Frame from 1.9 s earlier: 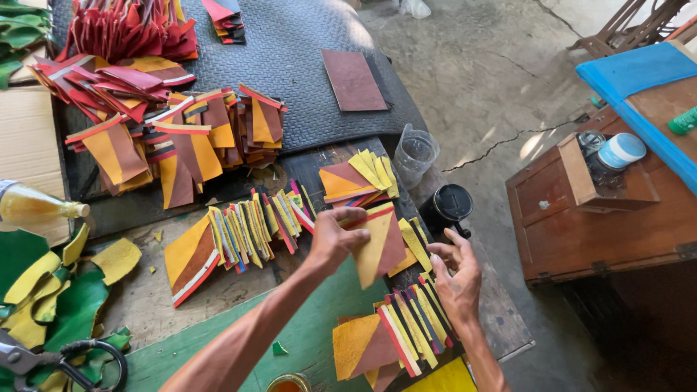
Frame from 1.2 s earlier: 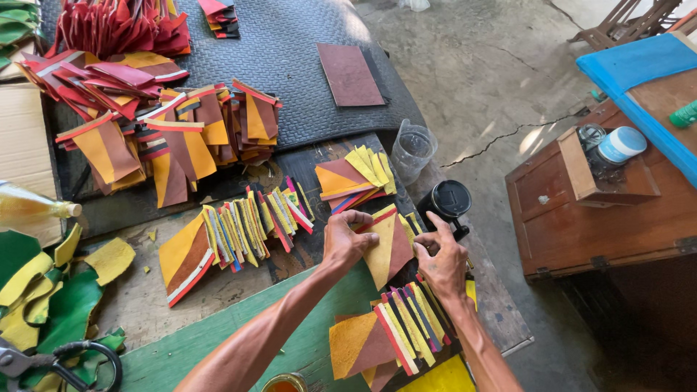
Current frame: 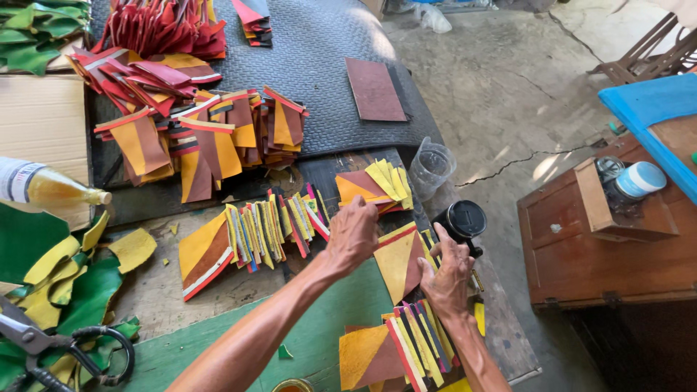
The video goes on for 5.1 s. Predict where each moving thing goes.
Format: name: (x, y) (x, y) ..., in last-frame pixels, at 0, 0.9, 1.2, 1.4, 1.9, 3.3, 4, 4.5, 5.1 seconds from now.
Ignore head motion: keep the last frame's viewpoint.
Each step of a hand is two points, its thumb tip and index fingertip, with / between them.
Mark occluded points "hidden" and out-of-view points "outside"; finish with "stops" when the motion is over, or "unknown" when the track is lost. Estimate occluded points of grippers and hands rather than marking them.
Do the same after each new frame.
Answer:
narrow yellow and green leather strip: hidden (376, 186) (378, 205) (344, 245) (305, 293) (407, 207) outside outside outside
left hand: (365, 224)/(366, 224) (361, 223)/(366, 216) (327, 216)/(336, 209) (302, 251)/(295, 228) (281, 296)/(279, 269) (275, 279)/(269, 248) (217, 381)/(214, 361) outside outside
right hand: (421, 263)/(437, 225) (399, 195)/(409, 166) (412, 213)/(444, 161) (382, 251)/(412, 193) (341, 313)/(357, 258) (419, 229)/(444, 195) outside/(278, 370) outside outside

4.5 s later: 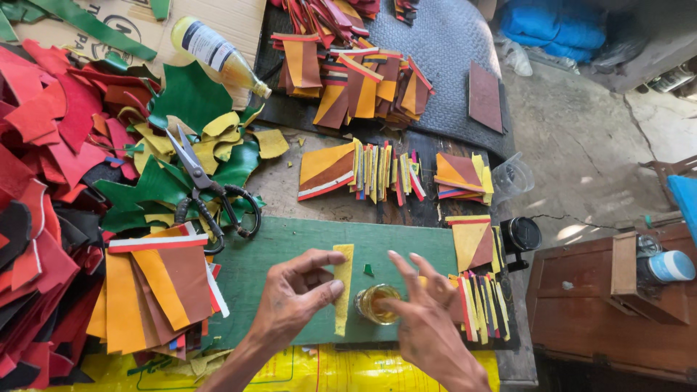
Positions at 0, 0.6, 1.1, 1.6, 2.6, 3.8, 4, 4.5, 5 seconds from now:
narrow yellow and green leather strip: (342, 287) (340, 295) (353, 305) (373, 316) (373, 312) (377, 313) (380, 318) (361, 286) (357, 284)
left hand: (340, 285)/(343, 260) (338, 297)/(340, 268) (348, 313)/(354, 275) (367, 321)/(374, 281) (369, 317)/(378, 278) (371, 321)/(380, 281) (375, 324)/(384, 284) (358, 293)/(358, 259) (359, 300)/(358, 261)
right hand: (410, 326)/(378, 306) (411, 330)/(385, 318) (408, 313)/(392, 303) (393, 311)/(391, 270) (387, 321)/(390, 278) (402, 322)/(396, 276) (405, 318)/(400, 273) (398, 334)/(386, 315) (390, 332)/(379, 314)

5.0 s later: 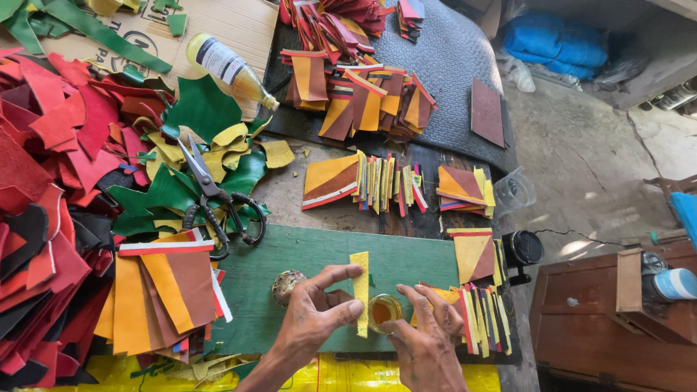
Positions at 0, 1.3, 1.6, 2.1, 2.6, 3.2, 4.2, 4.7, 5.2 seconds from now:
narrow yellow and green leather strip: (360, 292) (369, 282) (372, 284) (368, 281) (379, 288) (420, 232) (510, 246) stops
left hand: (362, 307)/(362, 269) (372, 310)/(365, 257) (375, 311)/(371, 260) (373, 306)/(364, 257) (378, 315)/(376, 266) (413, 236)/(421, 214) (499, 241)/(500, 238) (474, 193)/(475, 186) (473, 184)/(477, 176)
right hand: (394, 340)/(382, 322) (384, 348)/(383, 319) (382, 347)/(384, 315) (379, 344)/(385, 319) (402, 350)/(391, 311) (635, 309)/(652, 287) (519, 262)/(544, 236) (512, 263)/(534, 236) (512, 264)/(534, 235)

